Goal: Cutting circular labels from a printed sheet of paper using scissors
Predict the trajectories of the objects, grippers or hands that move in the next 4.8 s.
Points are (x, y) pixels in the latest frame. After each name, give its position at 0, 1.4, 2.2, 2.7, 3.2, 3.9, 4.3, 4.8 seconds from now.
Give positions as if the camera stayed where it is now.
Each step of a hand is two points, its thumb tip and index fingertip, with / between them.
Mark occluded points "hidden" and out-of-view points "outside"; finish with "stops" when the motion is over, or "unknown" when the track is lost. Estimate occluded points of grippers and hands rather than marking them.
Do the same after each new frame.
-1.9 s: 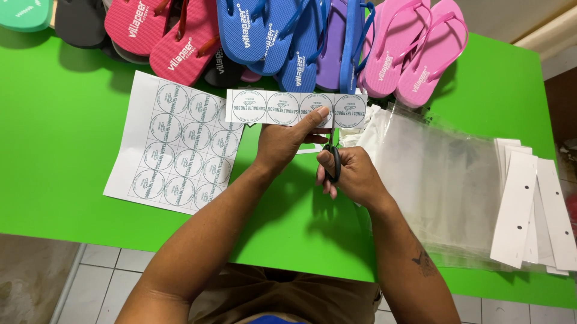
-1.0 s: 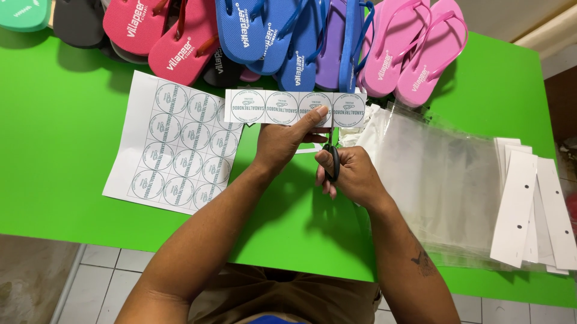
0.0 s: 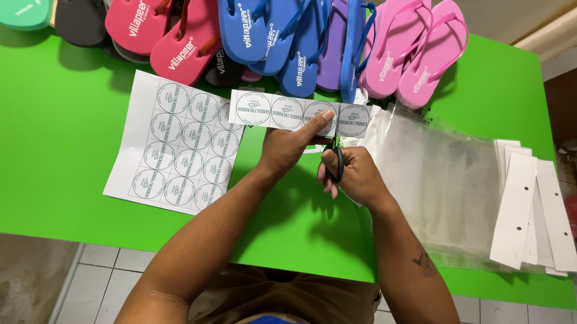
black-handled scissors: (334, 149) (335, 147) (336, 145) (327, 151) (321, 158) (329, 151) (363, 136) (374, 132)
paper strip of circular labels: (299, 113) (299, 114) (301, 115) (278, 106) (275, 91) (221, 56) (280, 91) (300, 107)
single square label with round print: hidden hidden hidden (343, 118) (305, 110) (250, 97) stops
left hand: (334, 116)/(323, 112) (331, 118)/(321, 113) (333, 118)/(324, 110) (328, 119)/(320, 111) (305, 95)/(292, 82) (253, 90)/(242, 99) (336, 99)/(323, 109) (329, 114)/(315, 128)
right hand: (322, 150)/(320, 177) (320, 149)/(320, 178) (320, 148)/(320, 177) (312, 156)/(318, 184) (305, 170)/(314, 190) (315, 158)/(317, 181) (323, 146)/(343, 130) (343, 133)/(367, 124)

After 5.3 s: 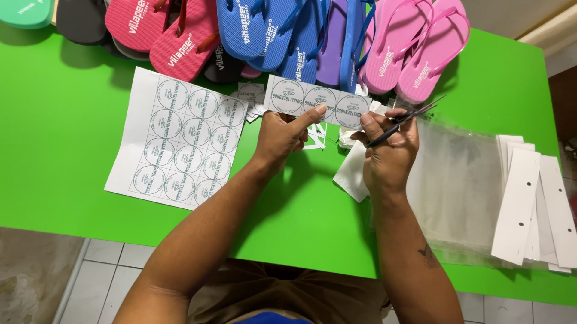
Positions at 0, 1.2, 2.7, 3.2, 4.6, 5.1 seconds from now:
black-handled scissors: (398, 123) (423, 125) (332, 144) stops
left hand: (322, 112)/(312, 125) (328, 119)/(320, 123) (324, 103)/(324, 107) stops
right hand: (367, 115)/(389, 114) (392, 111)/(418, 118) (321, 143)/(313, 166) (320, 142)/(314, 168) stops

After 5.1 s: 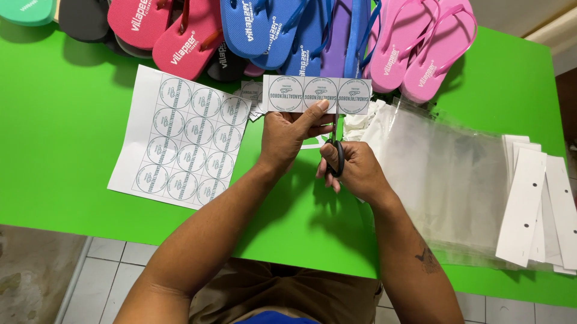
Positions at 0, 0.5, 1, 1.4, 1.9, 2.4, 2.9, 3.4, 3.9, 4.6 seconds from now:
paper strip of circular labels: (317, 95) (316, 94) (315, 94) (310, 99) (316, 104) (316, 104) (316, 104) (316, 104) (311, 107) (315, 109)

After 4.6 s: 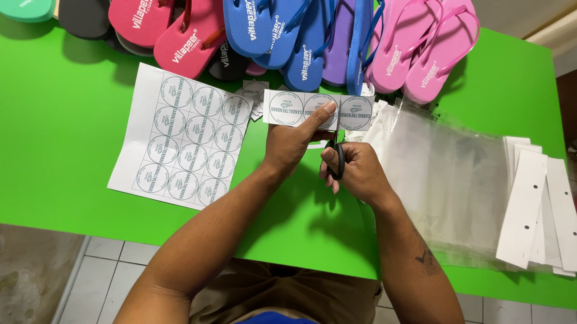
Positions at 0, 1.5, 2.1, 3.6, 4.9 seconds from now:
paper strip of circular labels: (318, 110) (318, 110) (319, 113) (317, 114) (247, 74)
single square label with round print: hidden hidden hidden (356, 118) (283, 96)
left hand: (338, 106)/(327, 103) (335, 106)/(325, 102) (340, 109)/(329, 102) (338, 113)/(326, 104) (264, 86)/(253, 83)

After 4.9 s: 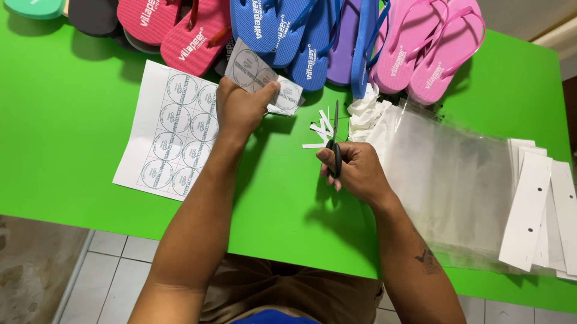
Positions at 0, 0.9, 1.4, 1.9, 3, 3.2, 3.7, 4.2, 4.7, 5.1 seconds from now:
black-handled scissors: (334, 143) (361, 131) (381, 125) (409, 120) (334, 148) (337, 146) stops
paper strip of circular labels: (252, 72) (288, 89) (322, 106) (341, 100) (336, 95) (339, 99) stops
single square label with round print: (288, 95) (279, 98) (274, 100) stops
left hand: (269, 84)/(258, 81) (332, 99)/(313, 83) (351, 114)/(334, 125) (335, 108)/(329, 109) (336, 101)/(332, 102) (341, 105)/(336, 108) stops
right hand: (318, 148)/(322, 171) (330, 140)/(332, 146) (347, 131)/(375, 121) (373, 116)/(399, 111) (325, 147)/(318, 172) (327, 144)/(320, 170) stops

